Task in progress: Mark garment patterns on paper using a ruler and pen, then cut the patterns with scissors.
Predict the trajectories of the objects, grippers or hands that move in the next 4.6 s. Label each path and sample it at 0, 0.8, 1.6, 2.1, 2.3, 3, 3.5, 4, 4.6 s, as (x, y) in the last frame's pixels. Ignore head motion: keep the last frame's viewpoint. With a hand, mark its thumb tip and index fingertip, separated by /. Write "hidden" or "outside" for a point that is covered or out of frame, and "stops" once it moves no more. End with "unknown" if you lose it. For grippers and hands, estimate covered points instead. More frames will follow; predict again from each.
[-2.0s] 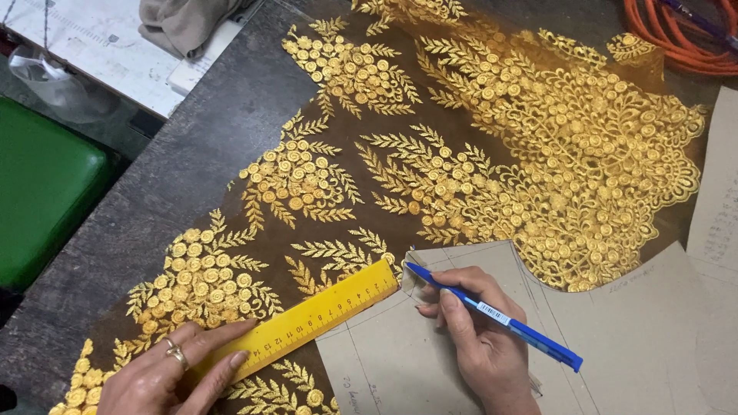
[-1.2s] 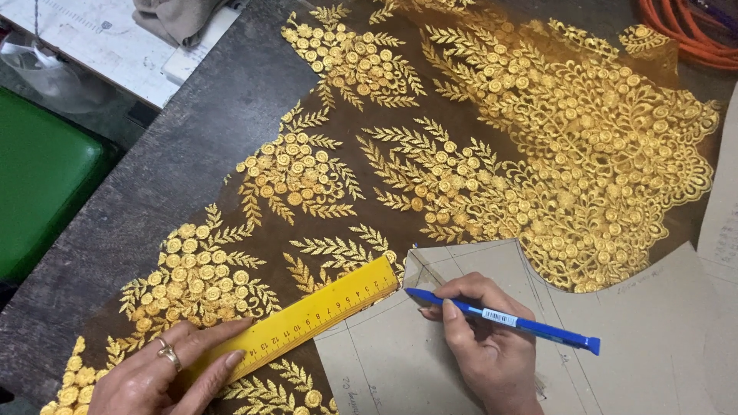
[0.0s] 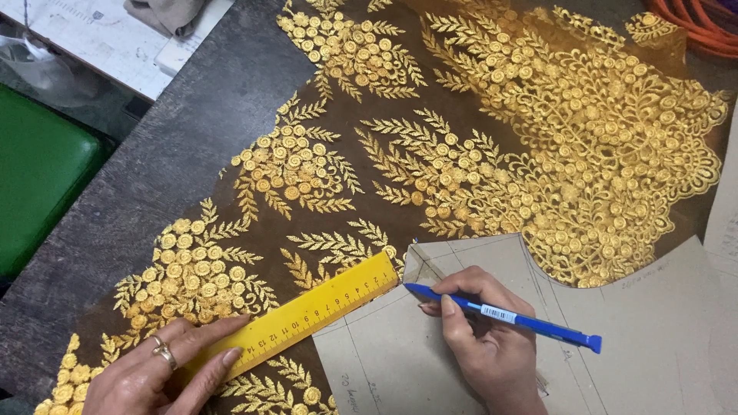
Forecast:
blue pen: (503, 315) (509, 312) (509, 314) (508, 313) (508, 314) (507, 316) (508, 316) (507, 316) (567, 306)
right hand: (443, 296)/(435, 294) (449, 294)/(442, 293) (450, 295)/(441, 292) (450, 294)/(439, 293) (450, 295)/(441, 293) (449, 296)/(440, 294) (449, 298)/(440, 295) (453, 297)/(442, 296) (519, 276)/(514, 268)

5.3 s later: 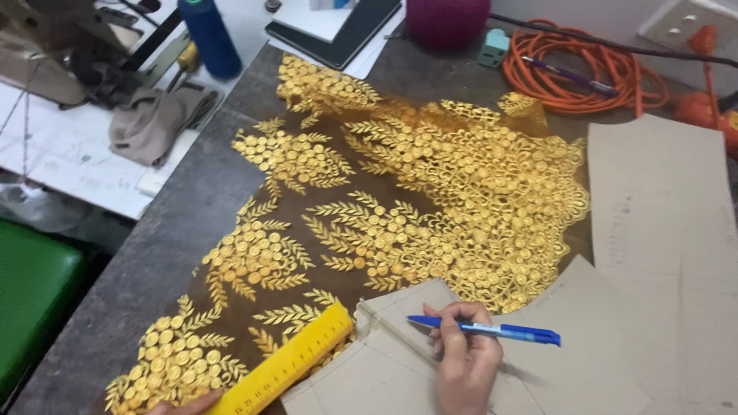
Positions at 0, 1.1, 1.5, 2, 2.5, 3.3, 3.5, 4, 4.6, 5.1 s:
yellow ruler: (277, 372) (350, 286) (354, 288) (354, 282) (352, 283) (353, 286) (353, 288) (353, 287) (364, 287) (377, 286)
blue pen: (484, 329) (483, 331) (484, 335) (487, 337) (489, 336) (487, 337) (487, 338) (508, 344) (497, 338) (495, 339)
left hand: (225, 406)/(224, 376) (334, 296)/(338, 276) (335, 297)/(341, 276) (334, 295)/(341, 268) (332, 290)/(340, 267) (329, 296)/(339, 273) (330, 295)/(338, 272) (329, 297)/(338, 272) (321, 303)/(354, 266) (356, 291)/(367, 266)
right hand: (449, 317)/(443, 321) (447, 317)/(438, 320) (447, 313)/(436, 309) (445, 315)/(439, 311) (447, 315)/(439, 314) (445, 316)/(438, 315) (444, 315)/(437, 314) (465, 317)/(460, 306) (459, 315)/(450, 311) (457, 315)/(447, 309)

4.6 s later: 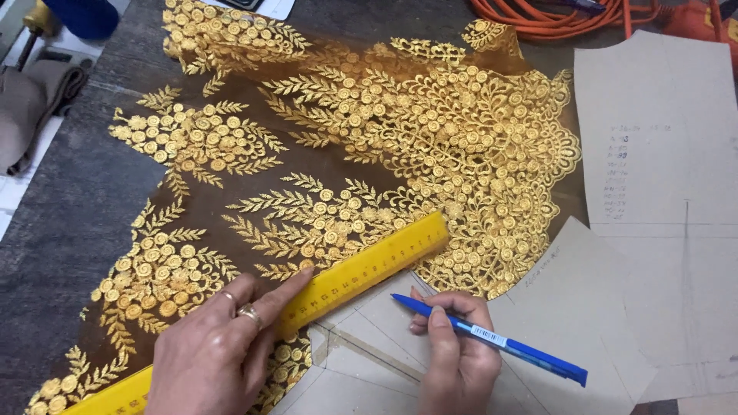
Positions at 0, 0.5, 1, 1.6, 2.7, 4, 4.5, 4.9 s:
yellow ruler: (321, 294) (335, 293) (338, 286) stops
left hand: (269, 323)/(303, 271) (309, 303)/(320, 269) (311, 293)/(324, 264) stops
right hand: (440, 313)/(429, 307) (438, 312)/(425, 305) (438, 310)/(426, 305) (438, 313)/(427, 303) (439, 302)/(431, 290) stops

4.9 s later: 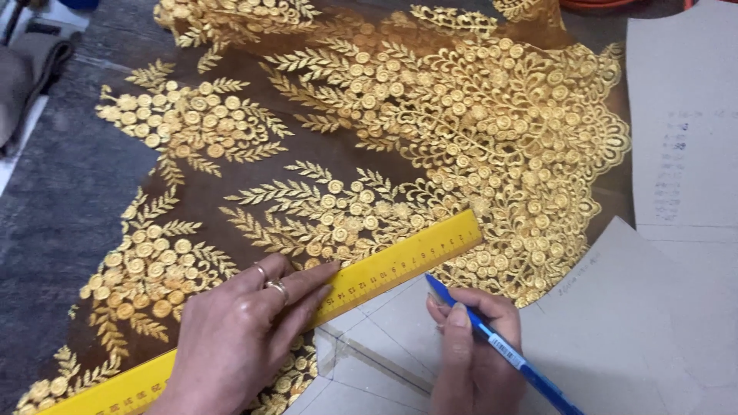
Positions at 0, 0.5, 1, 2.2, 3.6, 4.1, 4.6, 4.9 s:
blue pen: (504, 348) (505, 345) (503, 346) (434, 363) stops
right hand: (463, 313)/(455, 295) (461, 310)/(456, 295) (459, 309)/(454, 296) (393, 337)/(385, 322) stops

